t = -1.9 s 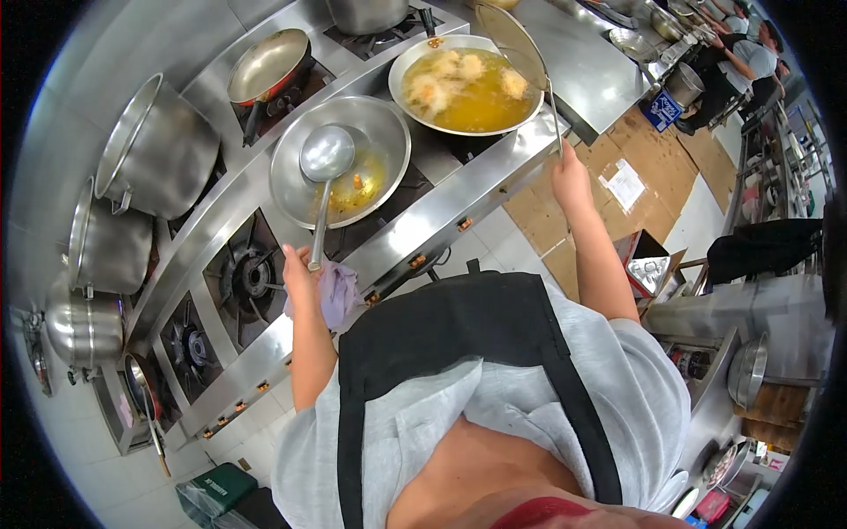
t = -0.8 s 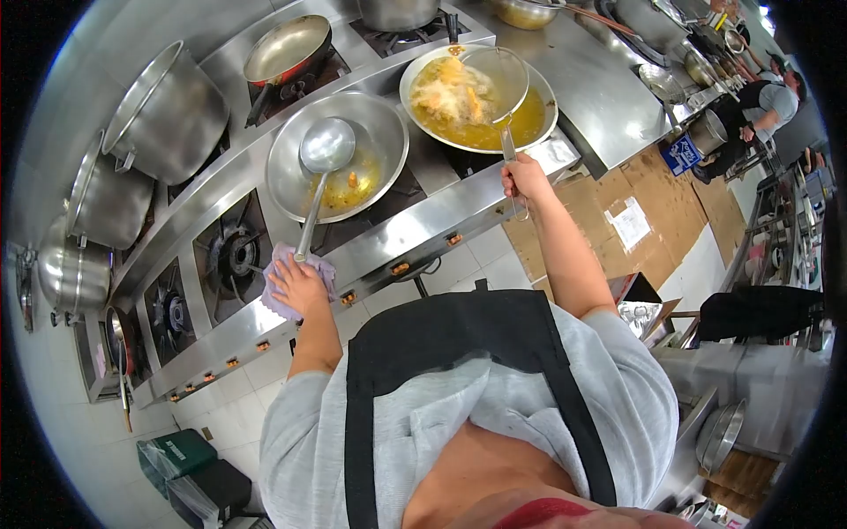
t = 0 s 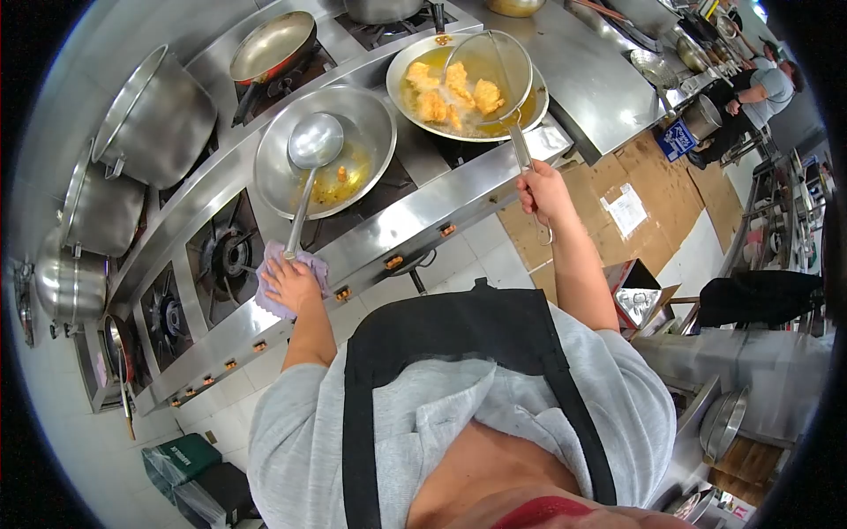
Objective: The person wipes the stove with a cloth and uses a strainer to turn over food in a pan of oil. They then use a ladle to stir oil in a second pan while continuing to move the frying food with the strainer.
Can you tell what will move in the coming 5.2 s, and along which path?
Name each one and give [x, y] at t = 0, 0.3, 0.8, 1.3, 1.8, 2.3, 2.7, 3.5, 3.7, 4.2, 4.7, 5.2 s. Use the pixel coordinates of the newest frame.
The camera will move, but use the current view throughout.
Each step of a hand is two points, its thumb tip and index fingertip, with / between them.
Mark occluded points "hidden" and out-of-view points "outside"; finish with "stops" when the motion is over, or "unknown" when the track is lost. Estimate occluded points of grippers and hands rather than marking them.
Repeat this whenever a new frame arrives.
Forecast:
wire mesh strainer: [491, 81] [473, 73] [453, 68] [503, 49] [504, 70] [455, 69] [455, 69] [457, 74] [445, 80] [507, 48] [514, 73] [468, 74]
golden battered food pieces: [453, 94] [447, 97] [440, 103] [442, 104] [444, 101] [434, 101] [431, 102] [447, 109] [454, 107] [454, 107] [459, 102] [439, 101]
right hand: [524, 171]/[521, 171] [514, 171]/[514, 153] [511, 171]/[514, 152] [540, 156]/[545, 138] [512, 153]/[511, 150] [480, 142]/[482, 140] [496, 150]/[496, 150] [511, 175]/[513, 156] [509, 181]/[510, 161] [543, 157]/[548, 139] [521, 155]/[518, 153] [485, 145]/[485, 144]

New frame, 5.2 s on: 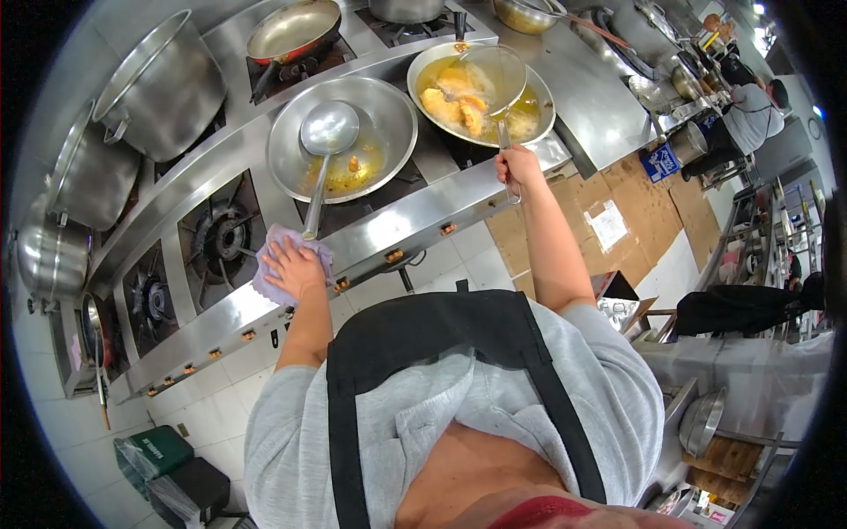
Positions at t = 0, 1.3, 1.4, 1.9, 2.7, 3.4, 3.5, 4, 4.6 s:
wire mesh strainer: [494, 83] [512, 66] [531, 64] [541, 82] [487, 73] [491, 67] [485, 68] [493, 57] [539, 78]
golden battered food pieces: [463, 104] [462, 104] [462, 104] [462, 104] [459, 106] [472, 108] [473, 109] [489, 117] [490, 107]
right hand: [501, 150]/[502, 149] [539, 168]/[533, 158] [550, 167]/[547, 155] [553, 165]/[552, 158] [508, 140]/[508, 140] [534, 169]/[529, 156] [533, 167]/[530, 154] [551, 151]/[549, 135] [562, 154]/[557, 153]

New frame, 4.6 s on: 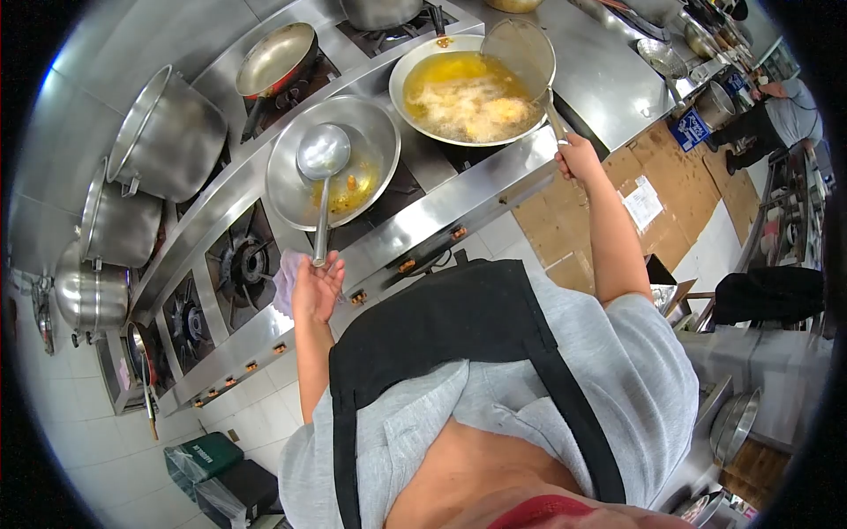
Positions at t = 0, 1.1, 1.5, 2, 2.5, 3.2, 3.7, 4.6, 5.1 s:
wire mesh strainer: [520, 62] [494, 42] [480, 37] [467, 80] [455, 72] [330, 103] [308, 151] [506, 35] [525, 64]
steel ladle: [324, 165] [324, 168] [304, 151] [294, 174] [289, 192] [285, 205] [300, 196] [318, 178] [318, 178]
golden battered food pieces: [470, 106] [461, 120] stops
left hand: [302, 253]/[321, 251] [326, 217]/[339, 220] [317, 241]/[325, 242] [316, 267]/[317, 277] [313, 281]/[316, 291] [316, 309]/[320, 313] [322, 299]/[325, 299] [312, 222]/[322, 226] [297, 242]/[297, 244]
right hand: [560, 143]/[555, 142] [544, 145]/[539, 139] [545, 145]/[540, 137] [526, 166]/[521, 158] [514, 179]/[508, 169] [436, 201]/[429, 182] [429, 213]/[418, 191] [554, 141]/[550, 120] [561, 154]/[562, 140]

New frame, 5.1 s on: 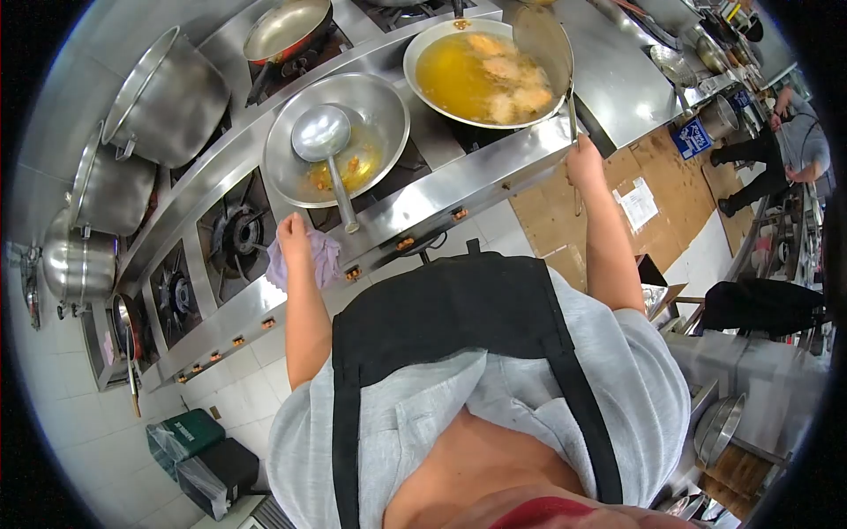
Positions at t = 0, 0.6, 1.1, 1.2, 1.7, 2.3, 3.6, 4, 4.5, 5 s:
wire mesh strainer: [545, 53] [474, 36] [469, 62] [469, 64] [477, 73] [559, 34] [490, 54] [477, 59] [495, 62] [543, 45]
golden battered food pieces: [511, 81] [511, 81] [500, 96] [501, 97] [485, 81] [485, 81] [469, 83] [469, 88] [480, 93] [480, 93]
right hand: [573, 144]/[575, 131] [530, 137]/[533, 118] [509, 142]/[507, 138] [512, 144]/[513, 141] [549, 163]/[548, 161] [587, 135]/[587, 120] [540, 145]/[532, 134] [547, 160]/[547, 142] [580, 182]/[578, 161] [570, 136]/[573, 121]

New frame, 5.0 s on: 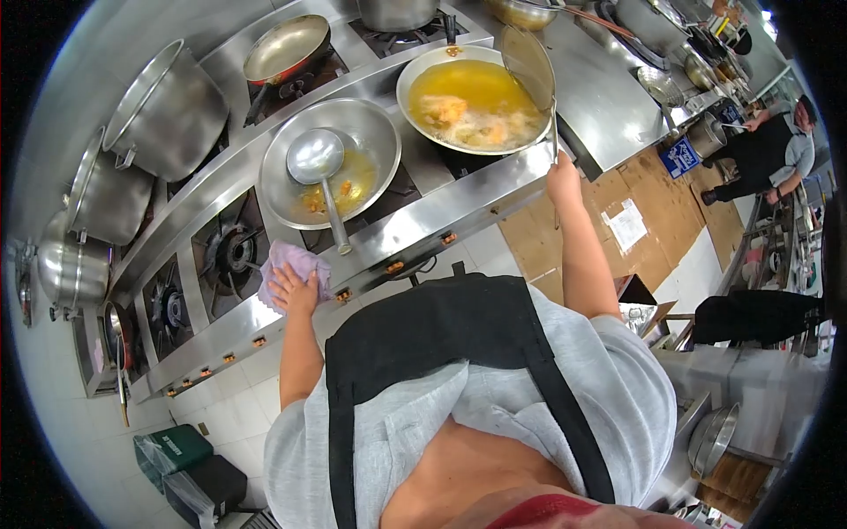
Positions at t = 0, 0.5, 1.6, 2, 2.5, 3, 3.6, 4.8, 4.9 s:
wire mesh strainer: [531, 71] [482, 78] [520, 60] [524, 80] [495, 85] [466, 80] [512, 66] [465, 69] [459, 68]
golden battered food pieces: [474, 123] [460, 115] [486, 113] [488, 113] [467, 114] [456, 118] [463, 114] [442, 103] [441, 103]
right hand: [556, 161]/[559, 146] [515, 152]/[515, 151] [565, 161]/[568, 144] [544, 170]/[542, 162] [525, 166]/[522, 164] [527, 175]/[522, 164] [562, 172]/[561, 155] [509, 152]/[506, 148] [515, 154]/[508, 145]

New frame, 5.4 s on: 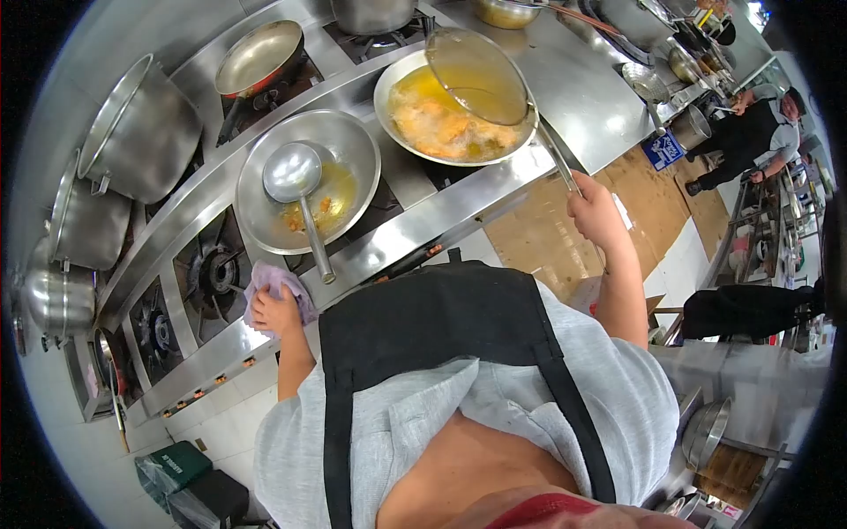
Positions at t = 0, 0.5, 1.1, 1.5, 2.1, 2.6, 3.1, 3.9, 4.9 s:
wire mesh strainer: [480, 81] [509, 77] [465, 94] [462, 76] [454, 81] [515, 78] [492, 112] [463, 98] [455, 66]
golden battered food pieces: [449, 128] [449, 128] [437, 126] [449, 147] [449, 147] [449, 147] [430, 139] [408, 119] [427, 111]
right hand: [572, 193]/[567, 169] [543, 169]/[546, 154] [496, 170]/[497, 169] [523, 183]/[514, 173] [533, 200]/[525, 183] [559, 170]/[560, 156] [531, 192]/[529, 193] [493, 160]/[492, 165] [504, 174]/[496, 159]

